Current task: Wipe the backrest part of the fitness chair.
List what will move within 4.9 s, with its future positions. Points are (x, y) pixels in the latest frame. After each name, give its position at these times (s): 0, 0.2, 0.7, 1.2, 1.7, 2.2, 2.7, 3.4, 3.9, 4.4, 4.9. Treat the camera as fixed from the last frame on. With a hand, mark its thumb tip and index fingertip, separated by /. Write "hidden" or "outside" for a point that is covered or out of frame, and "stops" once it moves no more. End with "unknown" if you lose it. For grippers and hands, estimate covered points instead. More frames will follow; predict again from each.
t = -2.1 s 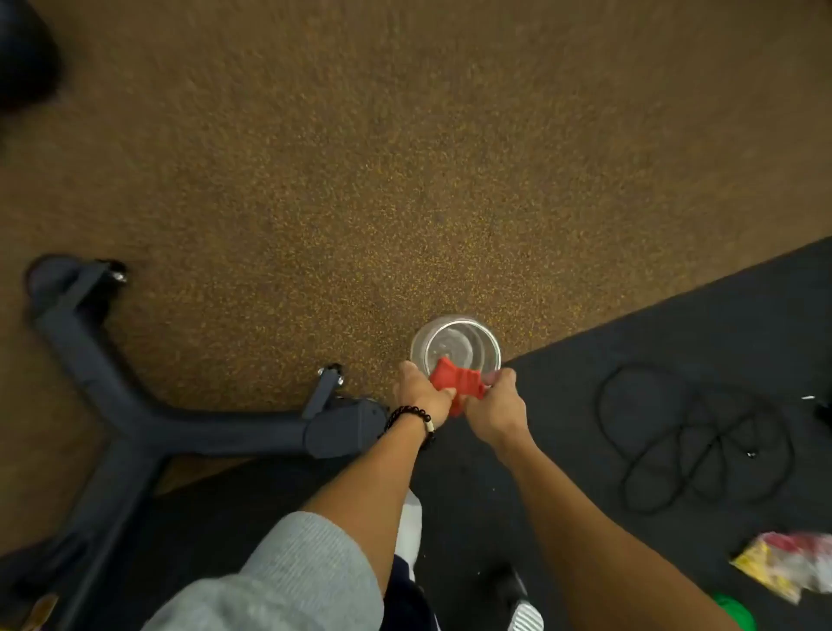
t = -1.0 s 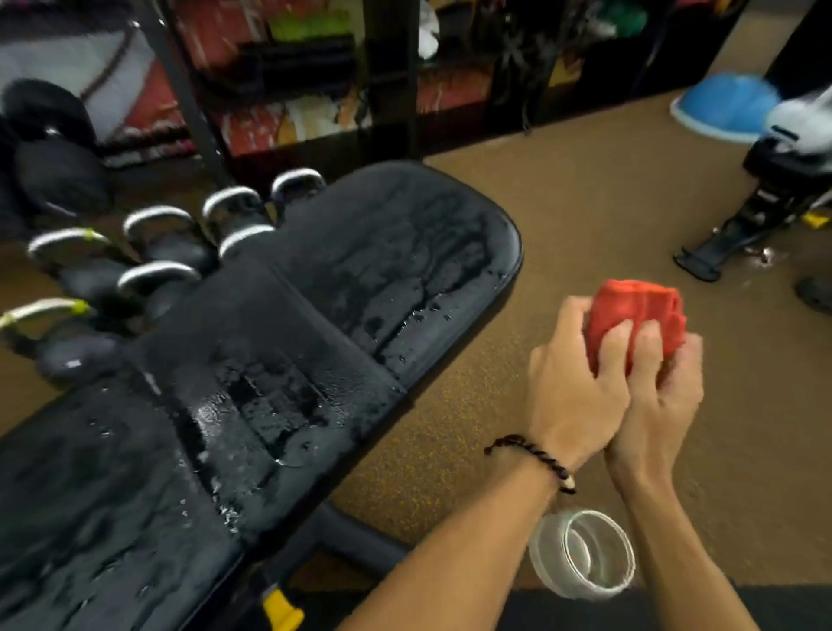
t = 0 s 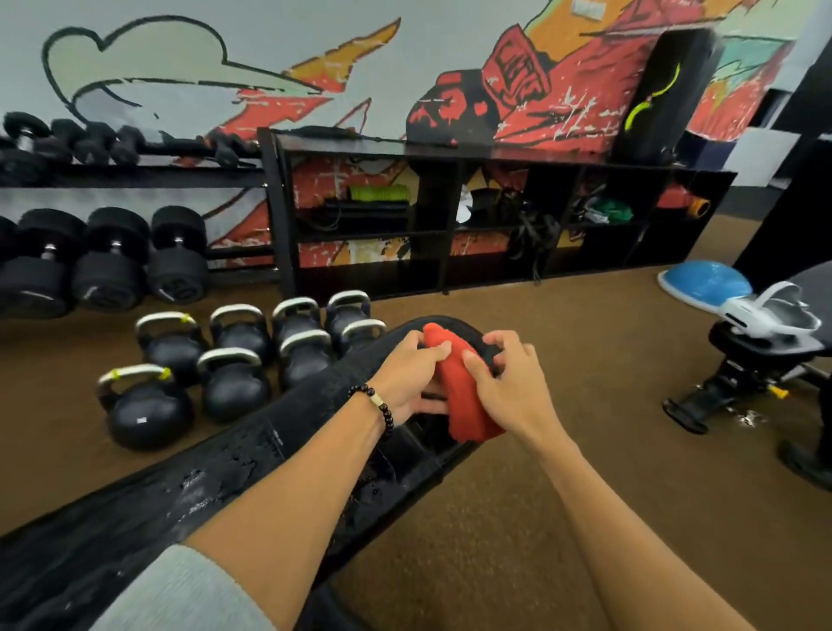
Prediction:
red towel: (462, 384) (426, 371) (398, 388) (433, 387) (493, 348) (474, 352) (483, 348) (479, 338) (425, 343) (399, 357) (405, 345)
left hand: (450, 347)/(450, 349) (408, 330)/(420, 343) (390, 349)/(382, 357) (417, 339)/(406, 333) (388, 339)/(386, 339) (382, 361)/(364, 347) (381, 360)/(366, 345) (385, 361)/(368, 345) (373, 350)/(362, 340) (359, 388)/(344, 365) (356, 384)/(343, 362)
right hand: (469, 352)/(480, 341) (399, 374)/(415, 349) (406, 380)/(392, 377) (439, 365)/(434, 341) (481, 333)/(492, 325) (469, 357)/(472, 337) (460, 331)/(457, 321) (454, 318)/(448, 315) (399, 340)/(384, 338) (376, 357)/(354, 357) (388, 342)/(364, 345)

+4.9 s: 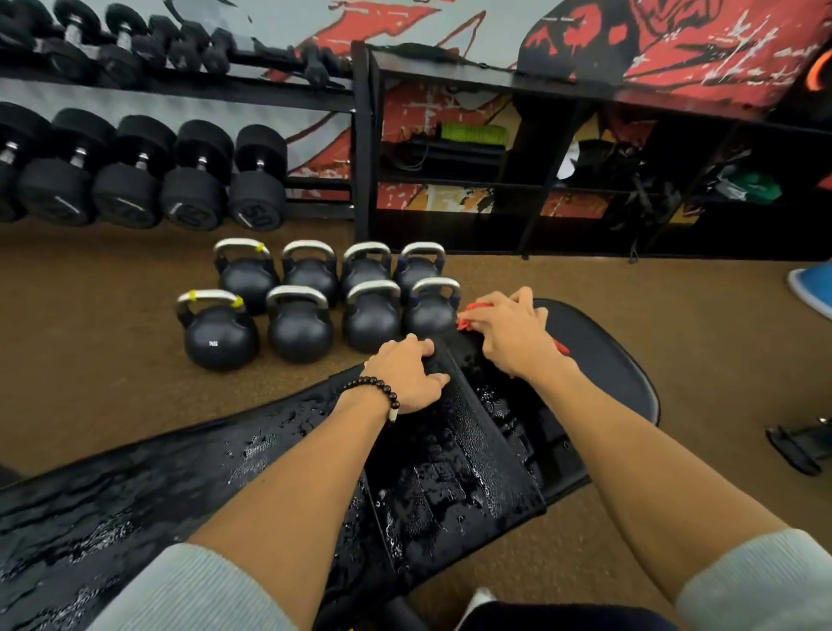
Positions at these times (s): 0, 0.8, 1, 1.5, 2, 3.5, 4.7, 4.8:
red towel: (507, 332) (500, 351) (528, 341) (534, 349) (493, 352) (510, 373) (531, 429) (530, 422)
left hand: (448, 374)/(432, 340) (444, 374)/(434, 344) (436, 376)/(432, 344) (477, 372)/(439, 329) (461, 341)/(432, 326) (466, 341)/(442, 328) stops
right hand: (487, 324)/(457, 322) (471, 352)/(441, 337) (498, 331)/(474, 320) (500, 340)/(480, 312) (463, 344)/(446, 323) (475, 361)/(458, 341) (497, 417)/(486, 411) (495, 404)/(486, 399)

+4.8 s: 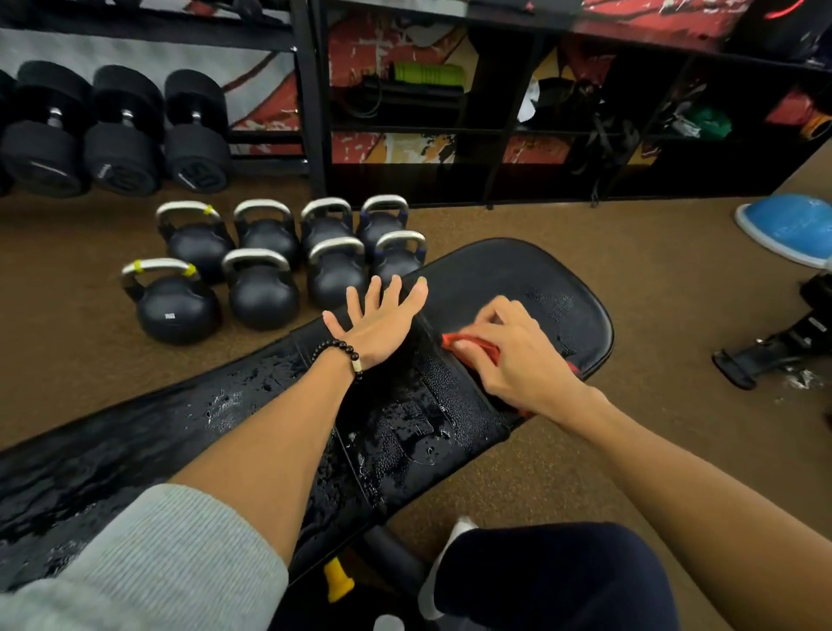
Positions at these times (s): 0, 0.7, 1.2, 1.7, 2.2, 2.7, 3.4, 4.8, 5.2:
red towel: (491, 355) (497, 373) (498, 376) (530, 365) (497, 384) (546, 378) (563, 331) (525, 309) (456, 345)
left hand: (428, 287)/(400, 275) (435, 296)/(401, 277) (436, 295)/(401, 278) (454, 336)/(397, 274) (454, 344)/(397, 276) (453, 343)/(398, 275) (453, 343)/(398, 275) (429, 290)/(403, 274) (413, 278)/(390, 267)
right hand: (457, 341)/(449, 338) (465, 362)/(453, 359) (484, 356)/(471, 353) (497, 341)/(491, 330) (479, 390)/(474, 357) (534, 378)/(528, 345) (565, 303)/(574, 288) (510, 285)/(502, 263) (435, 323)/(425, 293)

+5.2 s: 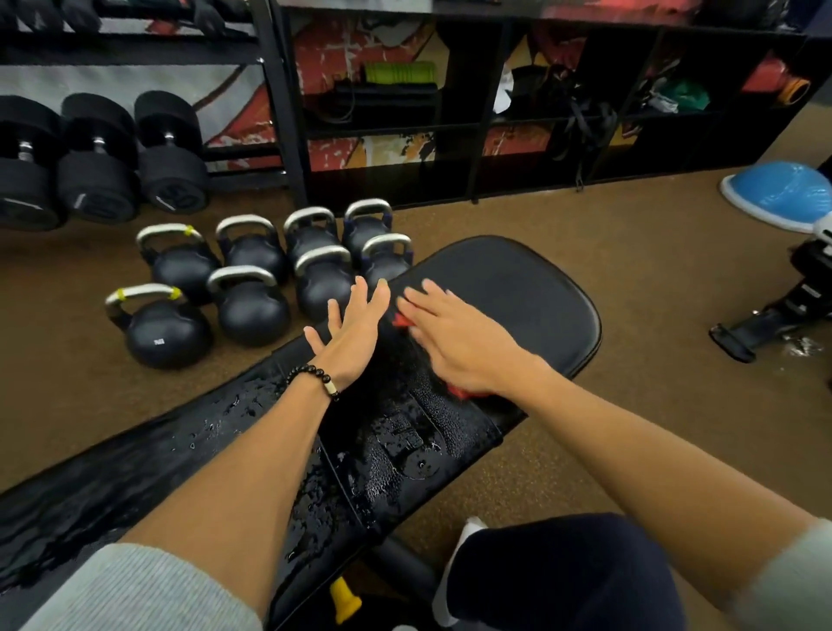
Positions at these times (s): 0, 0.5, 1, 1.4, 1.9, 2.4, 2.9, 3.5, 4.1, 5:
red towel: (442, 351) (413, 308) (416, 304) (459, 272) (485, 276) (514, 288) (532, 299) (550, 331) (548, 343) (472, 376)
left hand: (390, 288)/(369, 277) (392, 287)/(375, 277) (385, 289)/(370, 277) (395, 289)/(378, 282) (400, 292)/(381, 282) (404, 293)/(384, 281) (407, 298)/(383, 285) (433, 318)/(380, 285) (428, 310)/(383, 288) (398, 291)/(385, 278)
right hand: (419, 331)/(407, 301) (394, 295)/(385, 267) (395, 285)/(396, 291) (445, 263)/(455, 256) (477, 264)/(486, 254) (508, 277)/(513, 264) (527, 283)/(531, 257) (556, 316)/(558, 286) (527, 321)/(556, 294) (451, 361)/(434, 340)

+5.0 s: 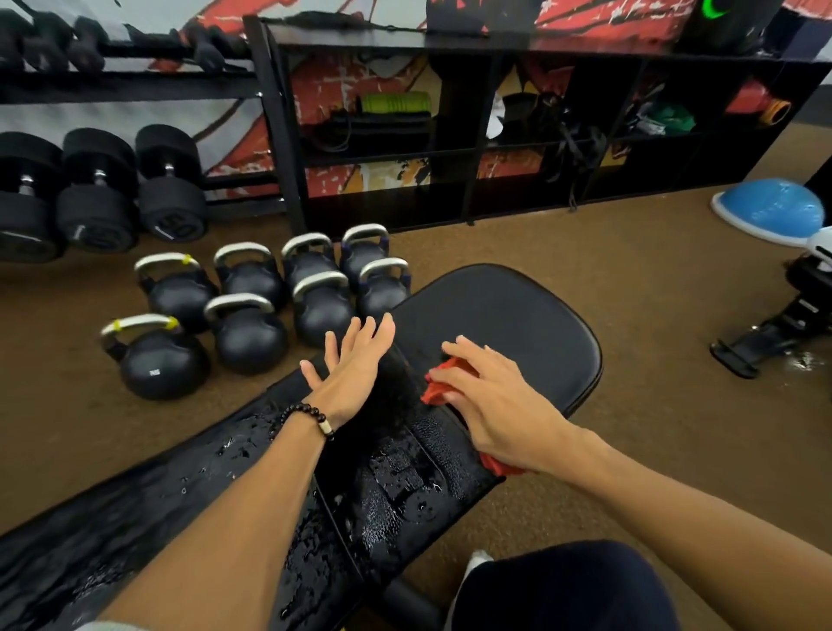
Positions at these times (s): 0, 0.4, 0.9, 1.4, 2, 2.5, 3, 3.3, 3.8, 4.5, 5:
red towel: (472, 410) (421, 361) (391, 339) (469, 307) (448, 339) (467, 350) (525, 380) (591, 378) (554, 378) (472, 422) (429, 385)
left hand: (394, 327)/(382, 310) (379, 318)/(373, 306) (378, 319)/(372, 303) (383, 320)/(375, 306) (386, 323)/(375, 308) (403, 329)/(385, 311) (406, 332)/(388, 312) (407, 332)/(387, 311) (404, 331)/(389, 309) (394, 324)/(382, 307) (383, 313)/(365, 304)
right hand: (450, 395)/(432, 373) (401, 338)/(391, 316) (377, 322)/(367, 293) (459, 301)/(459, 284) (442, 336)/(432, 290) (465, 349)/(449, 308) (530, 370)/(515, 330) (597, 358)/(578, 323) (551, 354)/(534, 319) (452, 393)/(428, 367) (425, 367)/(399, 330)

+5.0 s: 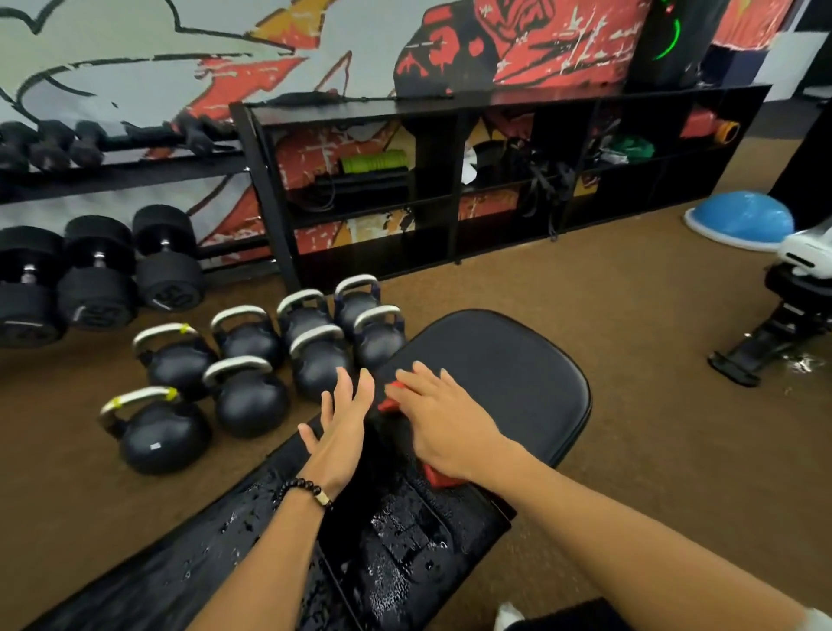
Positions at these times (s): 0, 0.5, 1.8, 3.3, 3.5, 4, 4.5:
red towel: (426, 436) (383, 393) (421, 422) (495, 459) (551, 416) (533, 388) (513, 445)
left hand: (373, 373)/(357, 362) (371, 372)/(356, 360) (367, 373)/(356, 362) (432, 452)/(369, 372) (433, 461)/(368, 372) stops
right hand: (420, 418)/(392, 383) (362, 375)/(369, 371) (415, 410)/(389, 372) (497, 444)/(476, 404) (549, 391)/(530, 362) (524, 370)/(513, 338) (475, 434)/(444, 416)

